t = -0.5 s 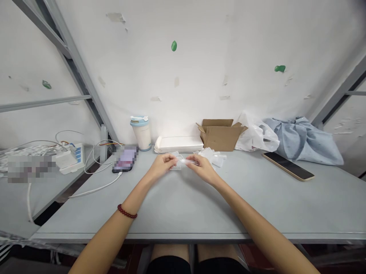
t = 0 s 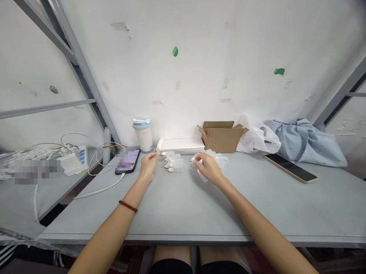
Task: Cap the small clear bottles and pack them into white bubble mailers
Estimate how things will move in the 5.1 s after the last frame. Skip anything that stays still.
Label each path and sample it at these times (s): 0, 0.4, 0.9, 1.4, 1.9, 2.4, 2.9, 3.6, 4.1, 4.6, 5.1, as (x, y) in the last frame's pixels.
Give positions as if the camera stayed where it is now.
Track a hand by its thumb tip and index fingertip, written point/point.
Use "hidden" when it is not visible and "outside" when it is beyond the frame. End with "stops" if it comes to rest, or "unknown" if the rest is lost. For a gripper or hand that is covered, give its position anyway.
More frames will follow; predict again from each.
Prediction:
small clear bottle with white cap: (202, 177) (202, 177) (202, 177) (203, 176) (203, 177) (194, 166) (193, 168) (191, 170) stops
left hand: (160, 154)/(159, 154) (162, 158)/(164, 153) (160, 162)/(163, 157) (161, 162)/(164, 154) (159, 159)/(161, 153) (181, 162)/(184, 160) (183, 161)/(182, 164) (183, 164)/(183, 162) stops
right hand: (197, 161)/(195, 161) (197, 164)/(196, 164) (200, 166)/(201, 170) (200, 170)/(205, 177) (201, 177)/(208, 179) (193, 167)/(201, 173) (192, 172)/(198, 174) (191, 175)/(196, 177) (191, 174)/(194, 177) (189, 172)/(196, 177) (187, 171)/(192, 178)

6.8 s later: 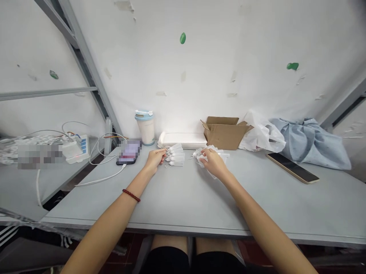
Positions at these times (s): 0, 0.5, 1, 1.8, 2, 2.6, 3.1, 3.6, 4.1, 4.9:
small clear bottle with white cap: hidden hidden (204, 157) (197, 156) (196, 156) (194, 158) stops
left hand: (168, 151)/(168, 150) (166, 152)/(167, 148) (165, 151)/(167, 147) (183, 152)/(185, 152) (184, 153)/(185, 157) (187, 157)/(186, 162) stops
right hand: (202, 158)/(201, 153) (207, 158)/(204, 152) (205, 161)/(202, 158) (195, 155)/(192, 157) (194, 155)/(192, 156) (193, 157)/(190, 158) (193, 157)/(190, 158) (193, 158)/(191, 159) stops

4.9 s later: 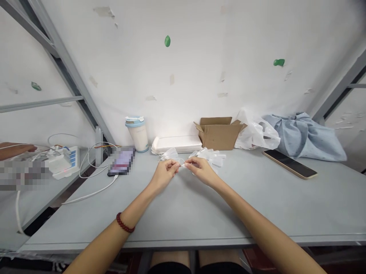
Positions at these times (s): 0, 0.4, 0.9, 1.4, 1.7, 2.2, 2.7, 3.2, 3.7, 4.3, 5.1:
small clear bottle with white cap: (187, 165) (186, 165) (170, 155) (170, 155) (170, 155) hidden hidden hidden hidden hidden hidden
small clear bottle with white cap: hidden hidden hidden (196, 167) (201, 159) (197, 156) (191, 158) (190, 159) stops
left hand: (180, 165)/(179, 170) (181, 165)/(178, 170) (162, 155)/(161, 157) (161, 156)/(161, 157) (166, 157)/(166, 157) (177, 160)/(179, 164) (178, 164)/(179, 165) (180, 163)/(181, 166) (179, 164)/(179, 168) (181, 166)/(184, 167) (180, 164)/(181, 165)
right hand: (186, 164)/(184, 168) (184, 164)/(184, 167) (197, 160)/(197, 162) (193, 171)/(194, 167) (197, 159)/(196, 162) (199, 150)/(199, 160) (195, 152)/(193, 159) (194, 153)/(193, 160) (191, 157)/(191, 164) (191, 158)/(192, 166) (192, 156)/(194, 166)

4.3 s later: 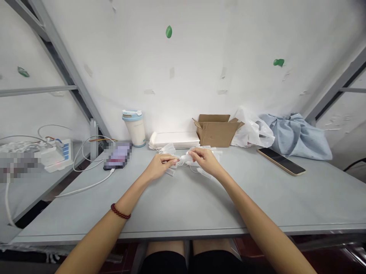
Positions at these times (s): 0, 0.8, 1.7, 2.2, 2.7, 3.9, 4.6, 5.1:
small clear bottle with white cap: (186, 157) (186, 155) (183, 157) (170, 153) (169, 151) hidden hidden hidden
small clear bottle with white cap: hidden hidden hidden (193, 163) hidden (185, 155) stops
left hand: (179, 160)/(182, 161) (179, 158)/(179, 159) (176, 157)/(175, 159) (161, 151)/(161, 152) (161, 152)/(162, 152) (176, 154)/(174, 160) (177, 161)/(176, 166) (174, 155)/(173, 159)
right hand: (190, 152)/(190, 160) (190, 150)/(192, 160) (187, 153)/(185, 158) (192, 161)/(191, 159) unknown

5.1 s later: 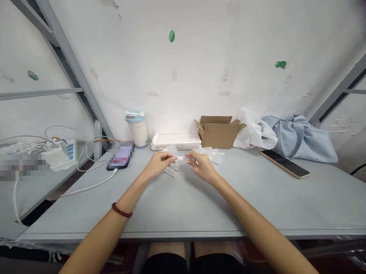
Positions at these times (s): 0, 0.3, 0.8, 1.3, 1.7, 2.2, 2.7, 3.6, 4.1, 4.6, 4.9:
small clear bottle with white cap: (185, 159) (173, 151) (169, 150) hidden hidden hidden hidden hidden hidden hidden hidden
small clear bottle with white cap: hidden (207, 175) (207, 176) (195, 161) (191, 160) (189, 160) (188, 161) (187, 162) (185, 165) (180, 156) (173, 152)
left hand: (176, 157)/(175, 161) (163, 150)/(163, 152) (162, 149)/(160, 142) (178, 156)/(177, 165) (180, 158)/(179, 164) (179, 157)/(177, 162) (179, 158)/(178, 163) (179, 159)/(179, 161) (180, 161)/(177, 168) (174, 156)/(171, 161) (163, 149)/(164, 152)
right hand: (188, 161)/(185, 158) (193, 160)/(192, 157) (204, 176)/(211, 173) (192, 164)/(193, 165) (188, 163)/(189, 164) (186, 160)/(184, 162) (185, 161)/(183, 163) (184, 164)/(182, 163) (184, 166)/(181, 164) (189, 158)/(191, 152) (203, 156)/(205, 155)

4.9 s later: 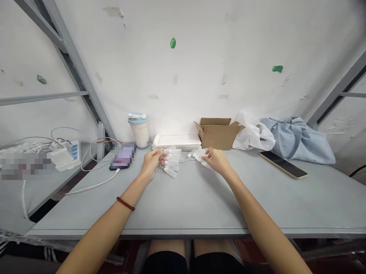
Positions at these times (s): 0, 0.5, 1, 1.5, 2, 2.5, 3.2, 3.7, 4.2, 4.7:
small clear bottle with white cap: (206, 164) (203, 166) (192, 157) (189, 159) (187, 159) (186, 160) stops
left hand: (165, 150)/(165, 152) (163, 150)/(163, 148) (177, 153)/(179, 158) (177, 156)/(175, 163) (178, 156)/(178, 161) (178, 156)/(177, 161) (177, 154)/(178, 158) (178, 156)/(178, 160) (180, 159)/(180, 162) (178, 160)/(178, 163)
right hand: (203, 156)/(206, 156) (204, 169)/(206, 168) (192, 158)/(189, 160) (188, 160)/(187, 162) (187, 160)/(186, 162) (186, 161)/(185, 163) (186, 160)/(184, 163) (185, 161)/(183, 163) stops

